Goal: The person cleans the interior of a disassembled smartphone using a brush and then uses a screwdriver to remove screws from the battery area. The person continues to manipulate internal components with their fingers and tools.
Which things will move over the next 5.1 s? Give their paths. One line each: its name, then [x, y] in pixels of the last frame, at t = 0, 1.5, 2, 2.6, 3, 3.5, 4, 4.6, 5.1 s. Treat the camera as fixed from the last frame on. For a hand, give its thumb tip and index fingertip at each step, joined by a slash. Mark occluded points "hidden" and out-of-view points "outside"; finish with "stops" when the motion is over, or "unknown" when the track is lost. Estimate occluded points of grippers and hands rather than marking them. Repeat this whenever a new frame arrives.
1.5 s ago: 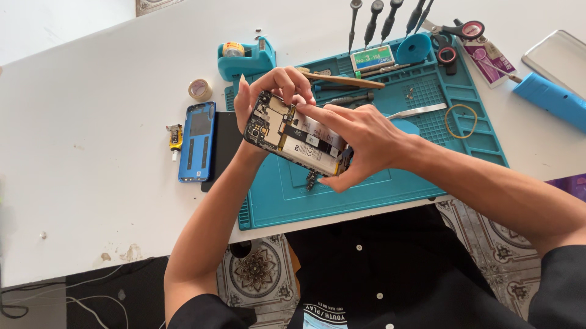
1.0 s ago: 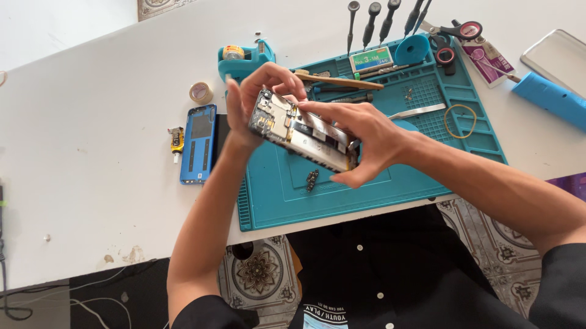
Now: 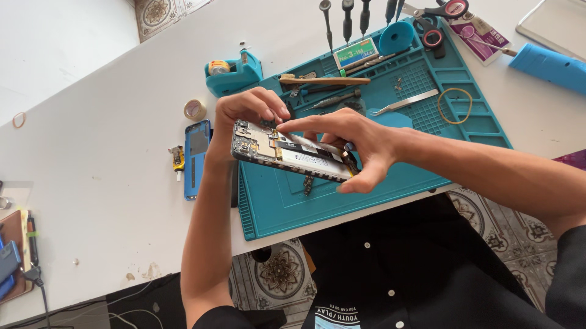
opened smartphone with exposed battery: [293, 152] [288, 121] [308, 145] [311, 143] [312, 143] [312, 141] [305, 134] [279, 97] [273, 71]
thin blue-handled metal tool: [349, 147] [337, 145] [360, 138] [362, 136] [364, 134] [365, 131] [370, 119] [376, 103] [366, 119]
left hand: [272, 141]/[266, 121] [231, 98]/[264, 72] [281, 115]/[273, 113] [285, 120]/[279, 114] [287, 122]/[283, 120] [287, 118]/[282, 120] [283, 113]/[277, 113] [259, 91]/[215, 65] [237, 87]/[272, 58]
right hand: [342, 186]/[280, 127] [318, 162]/[293, 89] [352, 172]/[296, 114] [355, 173]/[297, 114] [357, 173]/[297, 113] [357, 170]/[300, 113] [343, 164]/[300, 99] [330, 128]/[326, 61] [309, 125]/[331, 51]

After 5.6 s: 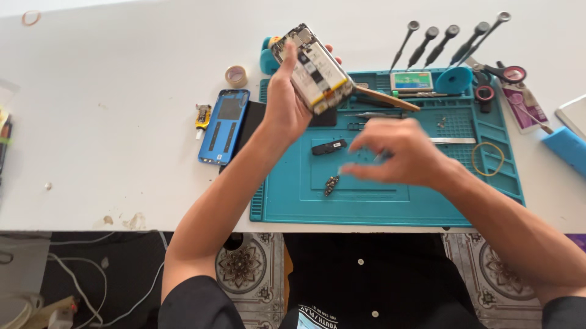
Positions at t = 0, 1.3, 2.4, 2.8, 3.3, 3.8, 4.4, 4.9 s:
opened smartphone with exposed battery: [312, 69] [303, 53] [298, 52] [300, 50] [306, 55] [309, 58] [309, 55] [311, 53]
small black circuit board: [331, 185] [362, 59] [339, 97] stops
thin blue-handled metal tool: [385, 154] [399, 53] [385, 93] stops
left hand: [284, 46]/[317, 45] [268, 36]/[320, 19] [250, 46]/[310, 26] [255, 45]/[312, 27] [258, 46]/[316, 30] [260, 43]/[319, 31] [261, 40]/[318, 29] [264, 40]/[324, 30]
right hand: [345, 173]/[354, 156] [363, 66]/[355, 51] [348, 103]/[344, 95] [350, 100]/[344, 91] [347, 98]/[342, 87] [347, 97]/[344, 88] [349, 98]/[345, 88] [347, 96]/[345, 83]

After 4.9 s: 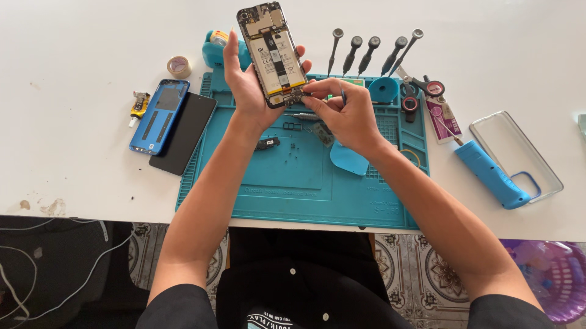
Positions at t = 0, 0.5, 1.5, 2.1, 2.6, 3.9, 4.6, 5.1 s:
opened smartphone with exposed battery: [273, 55] [269, 54] [271, 54] [272, 55] [273, 56] [274, 56] [258, 52] [257, 51]
thin blue-handled metal tool: [344, 97] [348, 100] [343, 101] [343, 102] [345, 103] [344, 110] [326, 89] [328, 104]
left hand: [225, 37]/[287, 34] [220, 39]/[282, 33] [223, 39]/[285, 33] [224, 40]/[288, 34] [226, 42]/[288, 36] [230, 42]/[290, 36] [219, 41]/[273, 28] [220, 40]/[274, 28]
right hand: [307, 100]/[305, 87] [309, 101]/[310, 99] [309, 101]/[308, 97] [307, 102]/[304, 96] [308, 103]/[305, 96] [360, 73]/[337, 87] [326, 89]/[322, 90] [316, 100]/[319, 102]

